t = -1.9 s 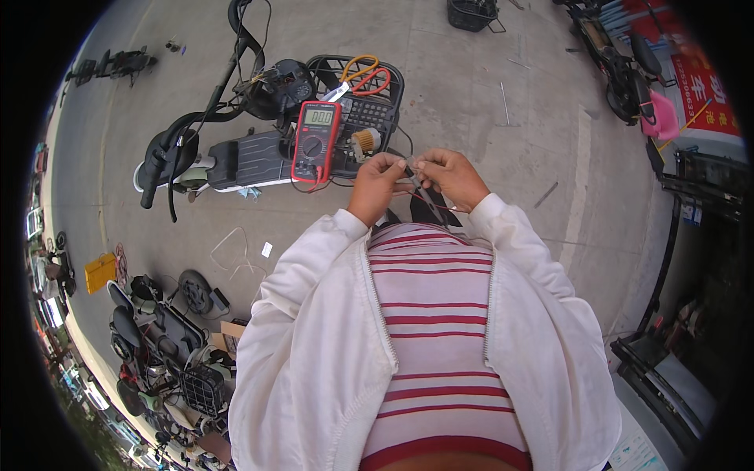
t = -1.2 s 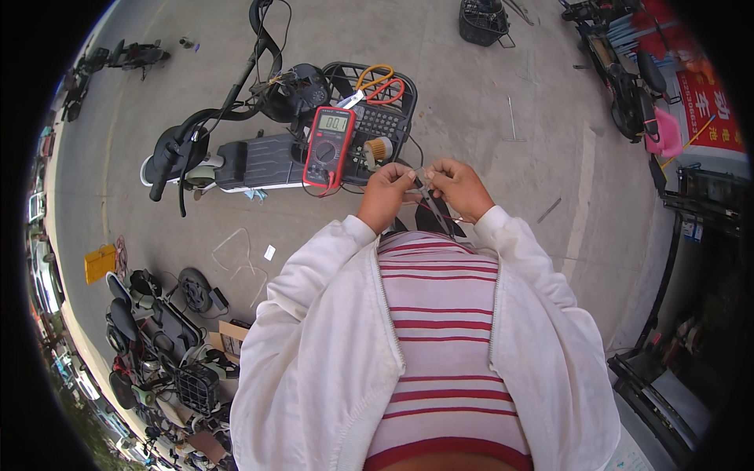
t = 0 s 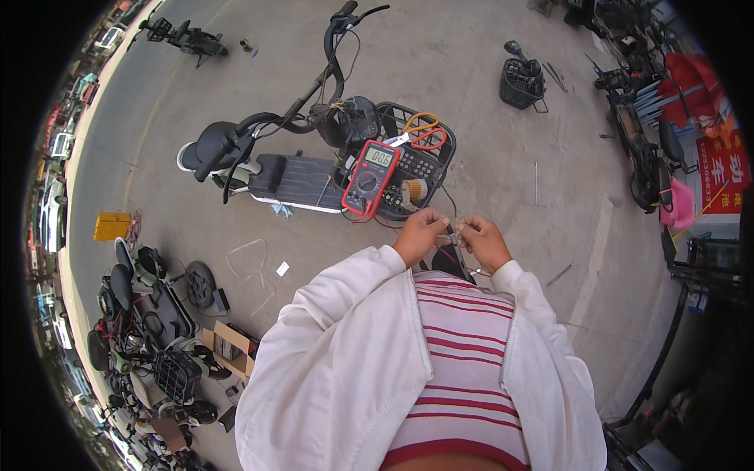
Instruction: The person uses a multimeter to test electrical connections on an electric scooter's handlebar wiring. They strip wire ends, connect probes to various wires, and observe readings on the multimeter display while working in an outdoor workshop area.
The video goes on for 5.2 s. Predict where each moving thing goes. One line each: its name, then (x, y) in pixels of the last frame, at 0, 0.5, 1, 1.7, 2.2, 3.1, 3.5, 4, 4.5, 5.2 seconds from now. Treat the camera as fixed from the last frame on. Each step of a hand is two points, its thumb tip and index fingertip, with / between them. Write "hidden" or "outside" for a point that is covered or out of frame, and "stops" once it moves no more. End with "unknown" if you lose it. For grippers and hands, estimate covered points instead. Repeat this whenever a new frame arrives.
multimeter test probes with leads: (456, 245) (457, 246) (457, 246) (456, 245) (454, 246) (453, 247) (450, 245) (458, 258) (484, 250) (481, 234)
left hand: (447, 219)/(447, 223) (448, 220)/(448, 225) (447, 221)/(448, 225) (446, 220)/(446, 224) (444, 220)/(444, 224) (443, 221)/(443, 225) (439, 218)/(439, 222) (423, 222)/(425, 218) (413, 224)/(391, 215) (397, 214)/(390, 216)

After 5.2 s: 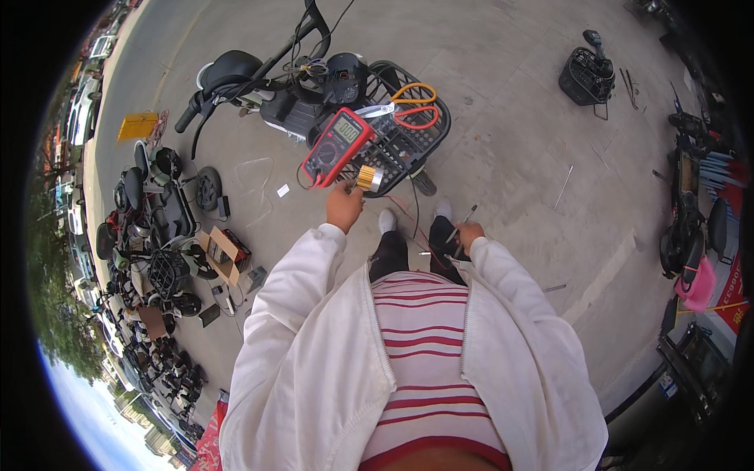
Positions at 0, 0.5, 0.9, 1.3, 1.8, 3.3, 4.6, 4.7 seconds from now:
red digital multimeter: (337, 147) (337, 147) (342, 141) (324, 151) (298, 152) (322, 159) stops
gold finned LED lamp with black lead: (369, 178) (379, 171) (380, 171) (379, 174) (384, 182) (290, 320) (215, 353) (208, 352)
multimeter test probes with leads: (462, 227) (453, 219) (424, 190) (388, 169) (395, 177) (388, 204) hidden hidden
left hand: (361, 188)/(357, 186) (364, 182)/(355, 176) (342, 171)/(315, 143) (334, 177)/(313, 157) (313, 164)/(298, 161) (268, 316)/(278, 314) (222, 363)/(223, 361) (217, 360)/(217, 359)
right hand: (456, 220)/(455, 228) (447, 214)/(448, 221) (412, 194)/(418, 189) (384, 182)/(391, 158) (387, 192)/(390, 169) (392, 220)/(386, 212) (221, 359)/(221, 357) (215, 356)/(214, 355)

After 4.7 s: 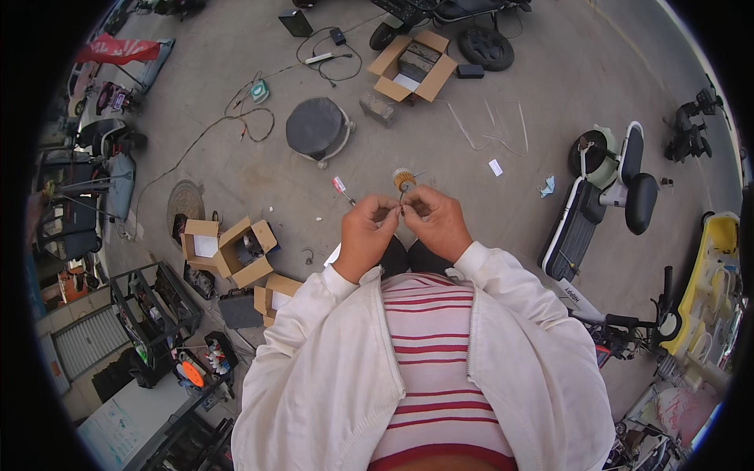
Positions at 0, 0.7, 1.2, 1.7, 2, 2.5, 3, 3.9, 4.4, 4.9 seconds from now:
gold finned LED lamp with black lead: (404, 179) (328, 87) (319, 69) (356, 63) (347, 51) (379, 76) (388, 111) (376, 118) stops
left hand: (396, 210)/(395, 207) (347, 97)/(342, 93) (341, 76)/(336, 70) (351, 65)/(347, 70) (344, 73)/(340, 76) (363, 90)/(362, 92) (374, 114)/(374, 116) (367, 99)/(365, 99) stops
right hand: (407, 209)/(408, 205) (353, 89)/(356, 87) (348, 68)/(354, 67) (358, 63)/(364, 62) (373, 62)/(377, 61) (394, 70)/(393, 72) (395, 105)/(392, 107) (388, 109)/(388, 110) (388, 111)/(389, 112) (377, 122)/(380, 120)

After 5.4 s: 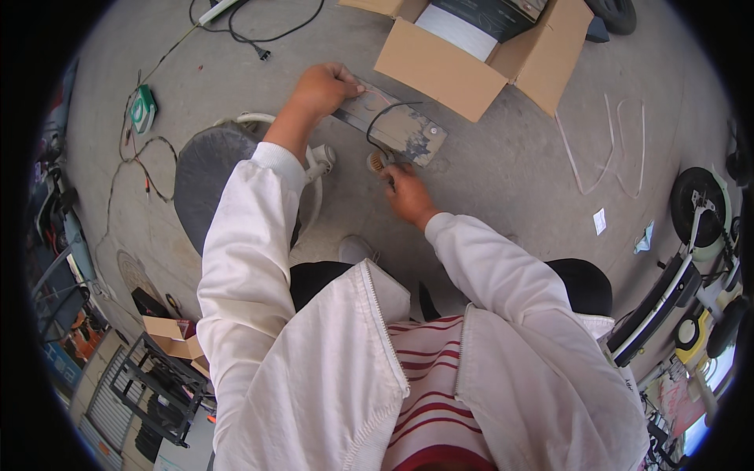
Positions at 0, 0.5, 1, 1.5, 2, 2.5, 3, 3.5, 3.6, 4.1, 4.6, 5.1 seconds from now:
gold finned LED lamp with black lead: (378, 161) (386, 171) (382, 171) (379, 173) (379, 172) (379, 172) (380, 171) (382, 170) (383, 171) (383, 169) (395, 172) (387, 172)
left hand: (360, 89)/(354, 88) (360, 88)/(353, 87) (362, 87)/(354, 86) (364, 86)/(357, 83) (358, 83)/(354, 81) (361, 85)/(354, 81) (360, 75)/(352, 78) (362, 76)/(352, 81) (362, 78)/(353, 82) (369, 72)/(366, 75) (369, 67)/(373, 62) (370, 67)/(375, 61)
right hand: (386, 190)/(386, 175) (440, 160)/(442, 159) (406, 90)/(413, 86) (438, 127)/(440, 127) (441, 135)/(444, 136) (441, 134)/(445, 136) (439, 132)/(448, 131) (439, 131)/(448, 129) (438, 132)/(448, 129) (445, 128)/(451, 128) (452, 123)/(457, 123) (454, 119)/(459, 120)

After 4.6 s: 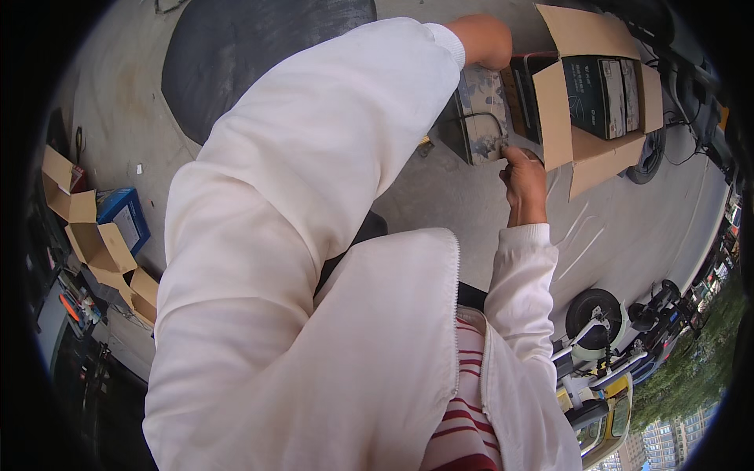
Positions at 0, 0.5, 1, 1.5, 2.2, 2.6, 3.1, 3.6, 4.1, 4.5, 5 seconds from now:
gold finned LED lamp with black lead: (424, 144) (421, 140) (418, 135) (450, 146) (581, 348) outside outside outside outside outside outside
left hand: (489, 55)/(489, 53) (489, 55)/(491, 54) (490, 61)/(482, 52) (450, 167)/(456, 164) (524, 394)/(509, 396) outside unknown
right hand: (506, 148)/(505, 149) (509, 146)/(506, 148) (494, 153)/(497, 154) (487, 195)/(492, 197) (558, 387)/(545, 382) outside outside outside outside outside outside

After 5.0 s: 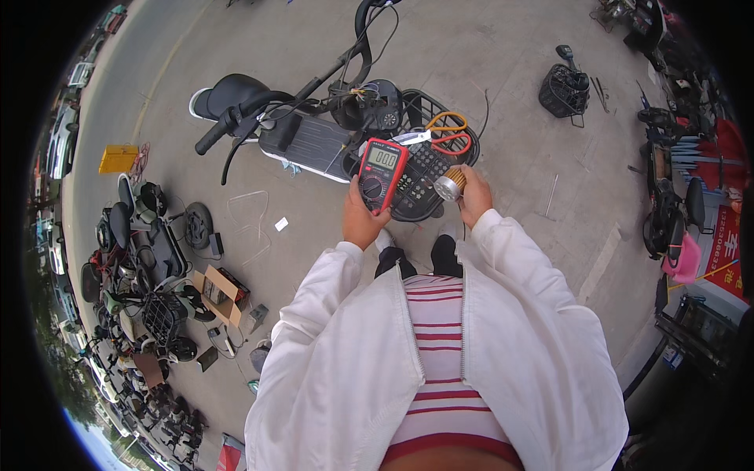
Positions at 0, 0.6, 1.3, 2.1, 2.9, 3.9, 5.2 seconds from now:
gold finned LED lamp with black lead: (451, 184) (450, 157) (482, 174) (428, 163) (434, 159) stops
black plastic scooter dashboard housing: (376, 105) (376, 105) (376, 105) (376, 105) (376, 105) (394, 103) (416, 110)
left hand: (385, 210)/(352, 178) (394, 196)/(360, 191) (410, 190)/(363, 196) (485, 287)/(481, 283) (471, 188)/(462, 185) (384, 118)/(383, 127) (390, 117)/(392, 122)
right hand: (465, 168)/(454, 169) (469, 149)/(462, 152) (499, 167)/(490, 169) (440, 150)/(434, 153) (450, 124)/(452, 129) (413, 104)/(405, 102) (430, 102)/(421, 99)

